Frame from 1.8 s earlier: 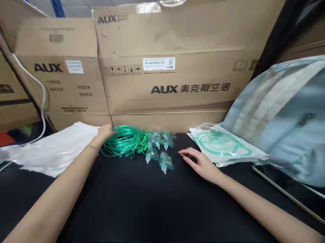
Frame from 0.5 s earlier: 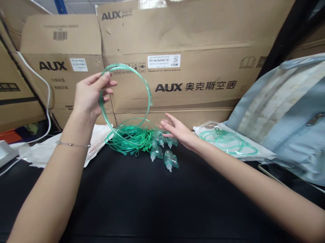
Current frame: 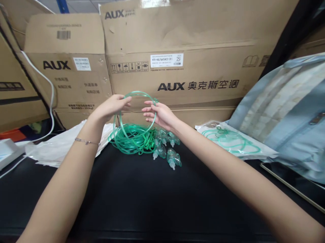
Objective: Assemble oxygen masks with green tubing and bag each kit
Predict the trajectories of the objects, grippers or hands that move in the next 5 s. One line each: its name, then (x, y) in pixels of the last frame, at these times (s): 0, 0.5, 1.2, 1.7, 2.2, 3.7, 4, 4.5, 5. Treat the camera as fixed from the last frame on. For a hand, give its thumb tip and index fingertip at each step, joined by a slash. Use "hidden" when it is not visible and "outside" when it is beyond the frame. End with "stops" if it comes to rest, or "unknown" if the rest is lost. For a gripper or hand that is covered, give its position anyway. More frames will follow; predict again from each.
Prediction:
coiled green tubing: (136, 116) (124, 111) (114, 90) (191, 156) (206, 186) (205, 195) (204, 195) (201, 190) (201, 190)
clear oxygen mask: (173, 159) (173, 159) (173, 159) (173, 159) (173, 159) (168, 135) (170, 136) (168, 149) (169, 151)
left hand: (134, 102)/(131, 104) (120, 92)/(118, 94) (104, 67)/(97, 70) (169, 128)/(166, 137) (181, 171)/(165, 178) (161, 137)/(158, 134) (164, 140)/(158, 140) (164, 145)/(163, 140) (161, 142)/(159, 138)
right hand: (149, 107)/(145, 103) (148, 131)/(145, 130) (148, 129)/(142, 128) (209, 137)/(203, 139) (209, 161)/(205, 159) (192, 160)/(188, 159) (189, 162)/(186, 163) (177, 147)/(175, 149) (174, 152)/(165, 145)

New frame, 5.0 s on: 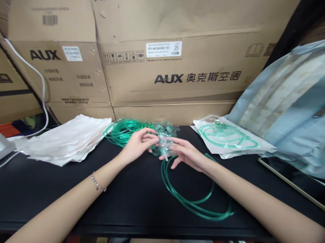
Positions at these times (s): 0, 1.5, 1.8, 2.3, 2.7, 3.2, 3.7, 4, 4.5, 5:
coiled green tubing: (194, 186) (194, 186) (194, 186) (194, 186) (194, 186) (197, 183) (212, 183) (167, 137) (124, 139) (125, 134)
clear oxygen mask: (165, 145) (173, 140) (181, 139) (161, 163) (157, 169) (153, 168) (156, 164) (156, 164) (143, 153) (168, 144)
green elastic strap: hidden (156, 150) (148, 173) (131, 171) (133, 140) hidden hidden hidden hidden hidden
left hand: (156, 137)/(155, 133) (161, 128)/(158, 130) (151, 158)/(149, 161) (141, 152)/(143, 155) (142, 123)/(142, 122) (157, 164)/(153, 158) (180, 154)/(173, 146) (148, 106)/(152, 106) (119, 121)/(117, 121) (134, 164)/(135, 169)
right hand: (169, 146)/(161, 139) (178, 133)/(171, 128) (178, 131)/(175, 132) (159, 157)/(155, 148) (155, 162)/(150, 153) (181, 155)/(176, 145) (201, 144)/(194, 144) (165, 102)/(162, 101) (150, 162)/(142, 154) (180, 144)/(175, 146)

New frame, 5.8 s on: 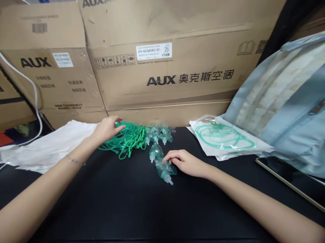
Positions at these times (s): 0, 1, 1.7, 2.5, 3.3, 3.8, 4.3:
clear oxygen mask: (166, 170) (163, 160) (162, 161) (162, 169) stops
green elastic strap: hidden (131, 143) (133, 137) (118, 115) (151, 158) (150, 158) (154, 126)
left hand: (126, 125)/(123, 122) (132, 136)/(132, 138) (133, 131)/(133, 130) (118, 100)/(117, 100) (165, 145)/(163, 146) (166, 147)/(163, 148) (136, 126)/(134, 129)
right hand: (171, 159)/(163, 165) (164, 151)/(167, 155) (163, 152)/(166, 156) (159, 159)/(164, 163) (167, 153)/(163, 134) (162, 156)/(160, 138) (190, 131)/(187, 132)

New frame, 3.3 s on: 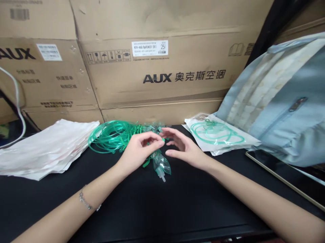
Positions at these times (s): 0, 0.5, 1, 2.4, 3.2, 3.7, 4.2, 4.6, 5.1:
clear oxygen mask: (161, 165) (161, 165) (161, 165) (160, 162) (150, 150) (149, 149) (150, 151) (153, 152) (153, 156)
green elastic strap: (150, 155) (149, 155) (152, 124) (181, 166) (185, 177) (186, 178) stops
left hand: (164, 142)/(162, 143) (166, 144)/(163, 145) (135, 123)/(133, 127) (165, 177)/(161, 160) (154, 144)/(151, 138) (151, 145)/(149, 136) (156, 151)/(157, 151) (165, 159)/(165, 157) (159, 151)/(159, 157)
right hand: (166, 150)/(162, 132) (162, 153)/(159, 135) (187, 128)/(184, 129) (174, 138)/(167, 140) (168, 147)/(160, 145) (165, 155)/(164, 157) (163, 154)/(164, 157) (163, 162)/(168, 168) (164, 157)/(160, 155)

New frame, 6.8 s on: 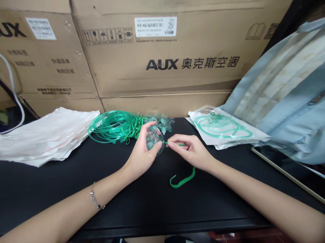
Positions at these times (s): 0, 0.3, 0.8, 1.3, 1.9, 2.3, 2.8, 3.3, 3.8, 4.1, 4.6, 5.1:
clear oxygen mask: (155, 140) (155, 141) (157, 141) (156, 143) (157, 144) (155, 143) (153, 140) (164, 144) (180, 129) (180, 137) (179, 139) (177, 147)
green elastic strap: (191, 175) (191, 175) (191, 175) (192, 169) (193, 167) (194, 164) (193, 165) (192, 169) (186, 162) (183, 164) (180, 157) (173, 160)
left hand: (161, 142)/(157, 123) (162, 142)/(158, 124) (165, 145)/(162, 125) (166, 143)/(160, 125) (164, 146)/(162, 129) (161, 146)/(162, 129) (161, 145)/(161, 127) (168, 145)/(168, 124) (174, 178)/(171, 176) (170, 163)/(169, 168) (167, 144)/(163, 143) (165, 144)/(158, 140)
right hand: (168, 143)/(168, 148) (167, 144)/(168, 150) (167, 145)/(168, 150) (169, 145)/(166, 143) (171, 140)/(171, 142) (177, 134)/(176, 137) (174, 136)/(170, 135) (168, 145)/(158, 135) (178, 129)/(179, 128) (177, 134)/(176, 128) (172, 139)/(174, 135) (167, 145)/(173, 146)

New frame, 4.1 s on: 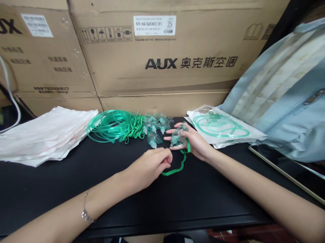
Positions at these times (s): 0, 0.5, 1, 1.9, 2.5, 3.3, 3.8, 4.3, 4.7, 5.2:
clear oxygen mask: (179, 136) (178, 138) (176, 146) (173, 149) (175, 151) (176, 151) (177, 155) (178, 156) (179, 145) (173, 147)
green elastic strap: (182, 163) (179, 156) (172, 159) (177, 164) (179, 165) (173, 164) (177, 172) (177, 173) (180, 170) (178, 166)
left hand: (169, 162)/(168, 166) (166, 143)/(162, 142) (164, 143)/(157, 139) (162, 147)/(157, 145) (170, 152)/(161, 146) (164, 150)/(165, 151) (165, 152)/(166, 155) (152, 135)/(156, 138) (153, 140)/(156, 143) (167, 152)/(163, 152)
right hand: (176, 133)/(176, 127) (171, 138)/(173, 134) (166, 144)/(172, 145) (166, 146)/(170, 147) (167, 148)/(173, 149) (165, 151)/(172, 147) (167, 153)/(174, 150) (168, 154)/(175, 151) (169, 141)/(173, 140) (165, 151)/(160, 133)

